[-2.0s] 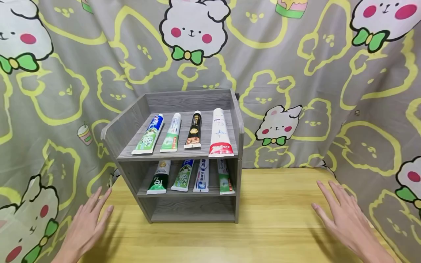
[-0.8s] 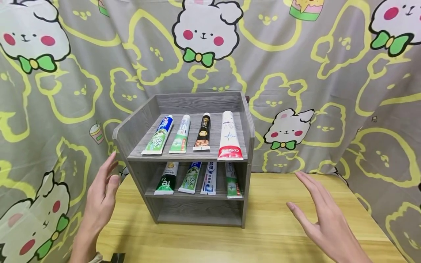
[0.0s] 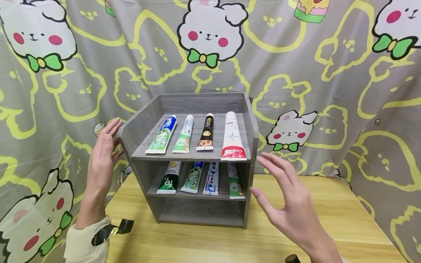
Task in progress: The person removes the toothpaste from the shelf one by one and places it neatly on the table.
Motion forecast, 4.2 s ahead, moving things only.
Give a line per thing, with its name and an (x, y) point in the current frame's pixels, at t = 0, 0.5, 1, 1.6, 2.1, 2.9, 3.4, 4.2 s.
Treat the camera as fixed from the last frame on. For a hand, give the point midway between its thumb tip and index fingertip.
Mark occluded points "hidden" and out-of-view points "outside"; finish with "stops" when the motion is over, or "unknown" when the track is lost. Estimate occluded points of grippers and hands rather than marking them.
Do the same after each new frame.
white and red Colgate toothpaste tube: (233, 136) (233, 136) (233, 136) (225, 126) (224, 125) (227, 138) (249, 149) (287, 163)
left hand: (112, 127) (124, 121) stops
right hand: (257, 174) (223, 156) (219, 132) (225, 133) (225, 131) (228, 139) (249, 153) (291, 167)

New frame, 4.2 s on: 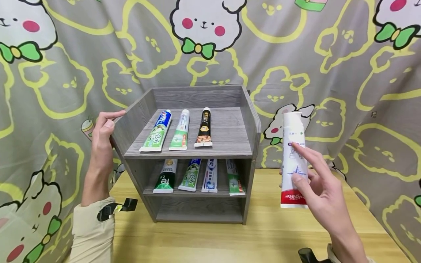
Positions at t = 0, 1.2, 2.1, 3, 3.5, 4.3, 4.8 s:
white and red Colgate toothpaste tube: (294, 159) (282, 164) (273, 173) (265, 184) (264, 185) (265, 186) (268, 188)
right hand: (296, 162) (281, 165) (274, 175) (266, 187) (264, 188) (266, 189) (268, 185)

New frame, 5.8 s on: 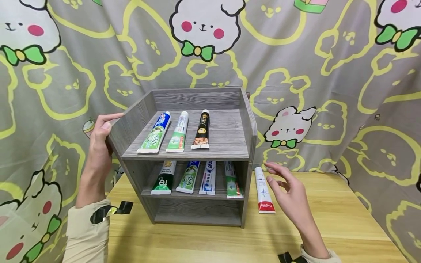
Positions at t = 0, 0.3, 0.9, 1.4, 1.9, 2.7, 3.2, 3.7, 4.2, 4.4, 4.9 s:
black toothpaste tube: (203, 129) (203, 129) (203, 129) (203, 129) (203, 129) (203, 120) (203, 121) (207, 129) (216, 134) (222, 139) (246, 143)
right hand: (268, 172) (265, 176) (246, 178) (211, 155) (197, 126) (200, 125) (202, 123) (205, 131) (216, 141) (221, 144) (244, 154)

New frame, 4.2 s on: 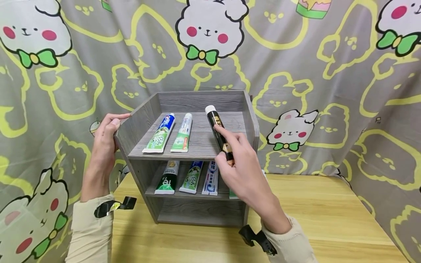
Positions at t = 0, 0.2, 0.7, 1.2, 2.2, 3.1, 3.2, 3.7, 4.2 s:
black toothpaste tube: (220, 134) (226, 139) (249, 142) (275, 154) (292, 159) (288, 164) (288, 166) (284, 175) (282, 186)
right hand: (219, 141) (224, 144) (247, 154) (283, 163) (294, 168) (292, 172) (291, 173) (290, 181) (290, 189)

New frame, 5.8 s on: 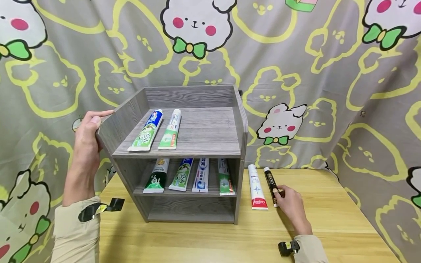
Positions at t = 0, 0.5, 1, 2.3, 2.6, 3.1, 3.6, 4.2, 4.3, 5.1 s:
white and light green toothpaste tube: (172, 129) (172, 129) (172, 129) (172, 129) (172, 129) (172, 129) (174, 124) (174, 120) (173, 120) (176, 122)
right hand: (278, 191) (278, 188) (278, 175) (180, 143) (168, 134) (163, 125) (162, 129) (168, 127) (167, 128) (172, 126)

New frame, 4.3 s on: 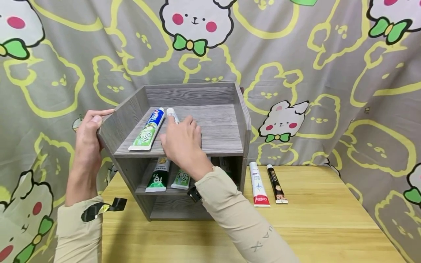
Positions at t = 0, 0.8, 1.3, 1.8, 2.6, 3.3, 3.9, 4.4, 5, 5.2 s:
white and light green toothpaste tube: (174, 119) (177, 122) (182, 128) (202, 142) (229, 155) (268, 159) (280, 153) (283, 155) (285, 163) (287, 168)
right hand: (168, 127) (173, 126) (180, 135) (202, 152) (232, 172) (272, 179) (288, 170) (289, 167) (290, 171) (292, 174)

